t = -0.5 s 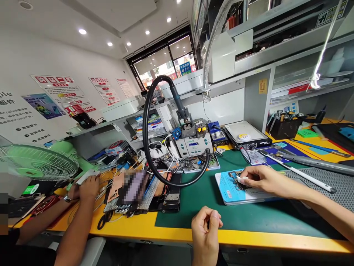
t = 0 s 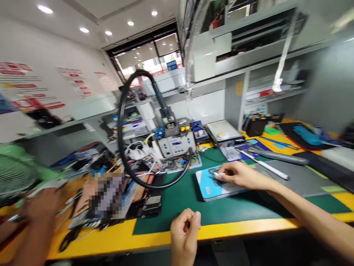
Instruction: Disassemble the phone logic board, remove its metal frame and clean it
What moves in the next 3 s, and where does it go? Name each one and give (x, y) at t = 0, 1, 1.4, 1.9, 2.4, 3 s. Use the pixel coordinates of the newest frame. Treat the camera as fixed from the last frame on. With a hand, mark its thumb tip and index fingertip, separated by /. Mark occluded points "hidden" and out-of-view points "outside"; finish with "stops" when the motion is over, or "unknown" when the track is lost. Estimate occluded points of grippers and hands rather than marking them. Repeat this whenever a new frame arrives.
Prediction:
left hand: (197, 214)/(197, 234) (215, 183)/(211, 170) (215, 183)/(212, 170) (216, 186)/(212, 170) (216, 187)/(214, 173) (217, 189)/(213, 173)

